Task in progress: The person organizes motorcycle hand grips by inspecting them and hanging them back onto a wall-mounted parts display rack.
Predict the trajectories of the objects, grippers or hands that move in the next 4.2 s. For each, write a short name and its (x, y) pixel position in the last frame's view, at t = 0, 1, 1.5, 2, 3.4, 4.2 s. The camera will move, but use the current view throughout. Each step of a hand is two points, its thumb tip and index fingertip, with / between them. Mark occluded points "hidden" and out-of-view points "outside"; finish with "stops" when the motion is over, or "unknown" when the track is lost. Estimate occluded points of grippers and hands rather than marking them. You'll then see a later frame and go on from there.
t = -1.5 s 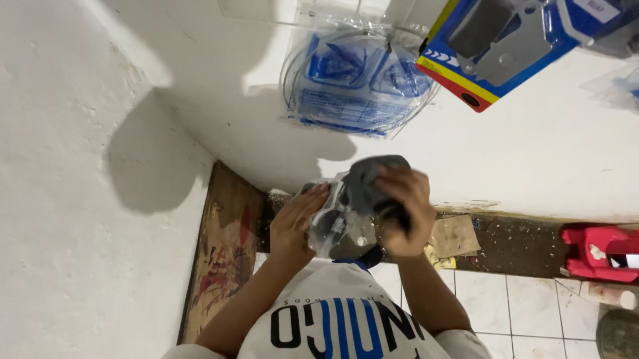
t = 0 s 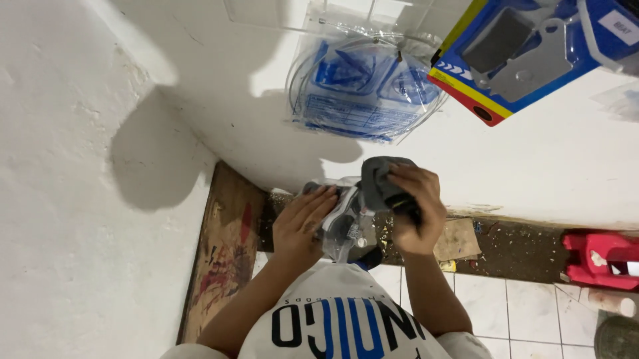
black hand grips in clear plastic bag: (337, 216) (335, 219) (330, 216) (330, 203) (315, 201) (326, 205)
dark gray cleaning cloth: (385, 185) (380, 195) (361, 217) (343, 233) (357, 204) (409, 173)
left hand: (332, 215)/(341, 196) (334, 219)/(336, 200) (333, 216)/(333, 201) (333, 218)/(328, 198) (335, 242)/(332, 247) (318, 231)/(319, 205)
right hand: (397, 196)/(384, 178) (390, 219)/(374, 193) (376, 265)/(358, 224) (332, 286)/(336, 259) (354, 218)/(349, 205) (415, 186)/(418, 168)

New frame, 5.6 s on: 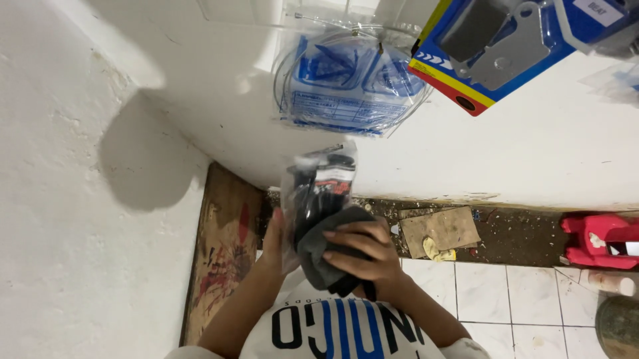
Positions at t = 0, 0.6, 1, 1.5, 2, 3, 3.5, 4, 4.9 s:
black hand grips in clear plastic bag: (318, 197) (313, 196) (319, 200) (314, 199) (352, 218) (323, 182) (326, 181) (349, 211) (360, 204)
dark gray cleaning cloth: (332, 249) (332, 255) (337, 255) (337, 253) (356, 265) (430, 218) (387, 230) (418, 239) (423, 230)
left hand: (279, 209)/(318, 188) (287, 195)/(309, 190) (297, 193)/(312, 195) (288, 196)/(303, 191) (325, 207)/(340, 191) (260, 145)/(290, 140) (267, 157)/(298, 142) (292, 183)/(307, 161) (320, 172)/(325, 168)
right hand: (342, 285)/(322, 257) (344, 292)/(316, 265) (341, 275)/(328, 261) (352, 284)/(330, 260) (361, 268)/(361, 245) (435, 205)/(422, 176) (389, 198)/(378, 188) (415, 209)/(405, 207) (435, 205)/(423, 193)

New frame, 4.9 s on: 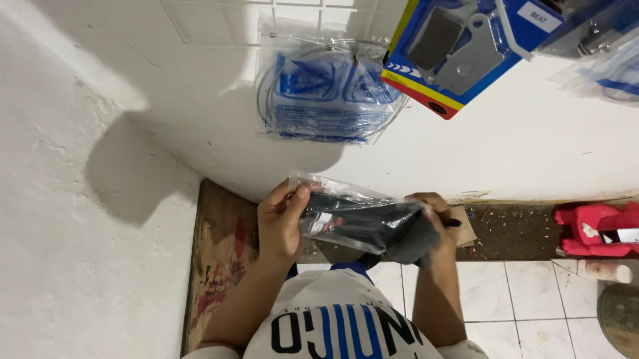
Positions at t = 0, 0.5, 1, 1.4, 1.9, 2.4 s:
black hand grips in clear plastic bag: (349, 218) (346, 202) (347, 201) (349, 201) (322, 195) (318, 196)
dark gray cleaning cloth: (415, 237) (414, 216) (412, 215) (423, 218) (435, 248) (386, 259)
left hand: (306, 191)/(311, 187) (313, 178)/(310, 175) (288, 166)/(296, 171) (283, 161)/(294, 168) (239, 148)/(248, 153) (238, 149)/(247, 152)
right hand: (425, 211)/(412, 201) (406, 182)/(402, 162) (416, 181)/(414, 183) (435, 181)/(422, 175) (431, 213)/(421, 194) (374, 236)/(376, 235)

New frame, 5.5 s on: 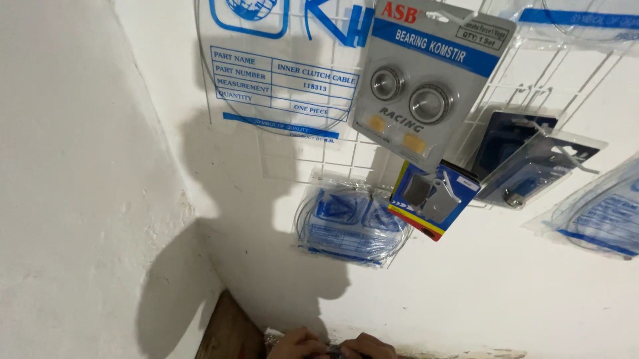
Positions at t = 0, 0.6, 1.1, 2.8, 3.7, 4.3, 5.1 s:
black hand grips in clear plastic bag: (332, 352) (334, 346) (343, 303) hidden (318, 181) (269, 118) (214, 44)
dark gray cleaning cloth: hidden hidden (371, 314) (472, 310) (399, 203) (371, 127) (314, 42)
left hand: (320, 353)/(319, 352) (334, 335)/(330, 333) (345, 281)/(347, 277) unknown
right hand: (346, 351)/(344, 351) (345, 343)/(346, 340) (365, 286)/(361, 280) (384, 300)/(392, 304) (374, 122)/(391, 121) (316, 41)/(315, 41) outside

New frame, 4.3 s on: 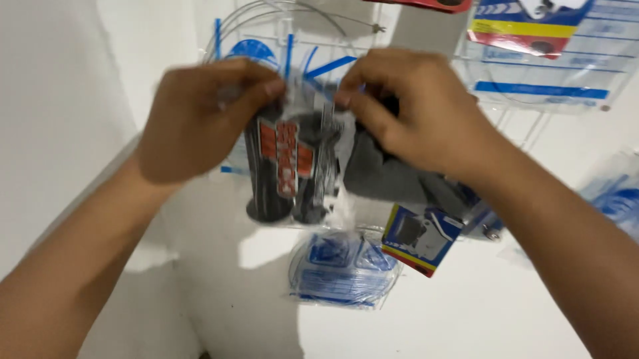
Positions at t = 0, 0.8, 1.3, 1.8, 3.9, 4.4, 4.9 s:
black hand grips in clear plastic bag: (295, 160) (250, 96) (254, 104) (272, 82) stops
dark gray cleaning cloth: (394, 170) (343, 99) (327, 118) (326, 202) (365, 323) (364, 321) (337, 297)
left hand: (274, 92)/(284, 88) (222, 2)/(229, 2) (241, 30)/(249, 34) (201, 108)/(172, 71) (342, 343)/(352, 323) (338, 336)/(351, 319) (328, 316)/(339, 267)
right hand: (350, 100)/(349, 99) (299, 10)/(302, 10) (299, 43)/(301, 45) (325, 155)/(318, 136) unknown

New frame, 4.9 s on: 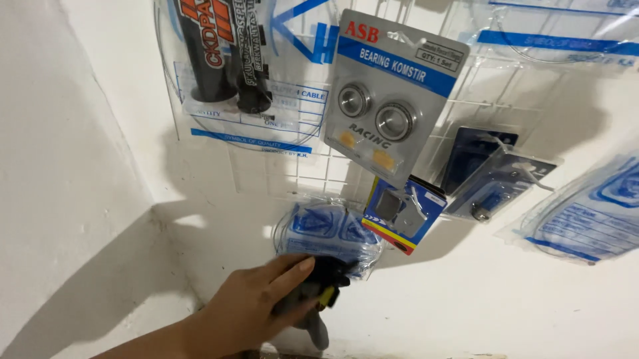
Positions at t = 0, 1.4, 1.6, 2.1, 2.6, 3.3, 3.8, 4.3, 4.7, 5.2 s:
dark gray cleaning cloth: (315, 289) (381, 353) (382, 339) (425, 318) (356, 339) (437, 310) (394, 316) (345, 341) (342, 346) (361, 348)
black hand grips in clear plastic bag: hidden (331, 326) (330, 322) (320, 304) (313, 306) (322, 314) (328, 332) (315, 318) (316, 318) (323, 328)
left hand: (307, 306)/(314, 259) (317, 352)/(330, 330) (321, 350)/(325, 332) (323, 343)/(326, 314) (318, 334)/(320, 322) (333, 334)/(325, 310) (333, 338)/(335, 313) (318, 351)/(325, 314) (321, 346)/(329, 317) (321, 352)/(325, 323)
right hand: (612, 278)/(638, 220) (373, 356)/(362, 349) (378, 330)/(365, 330) (455, 333)/(450, 297) (360, 350)/(390, 283) (433, 317)/(453, 302) (384, 312)/(403, 310) outside/(352, 356) outside/(353, 342) outside/(367, 349)

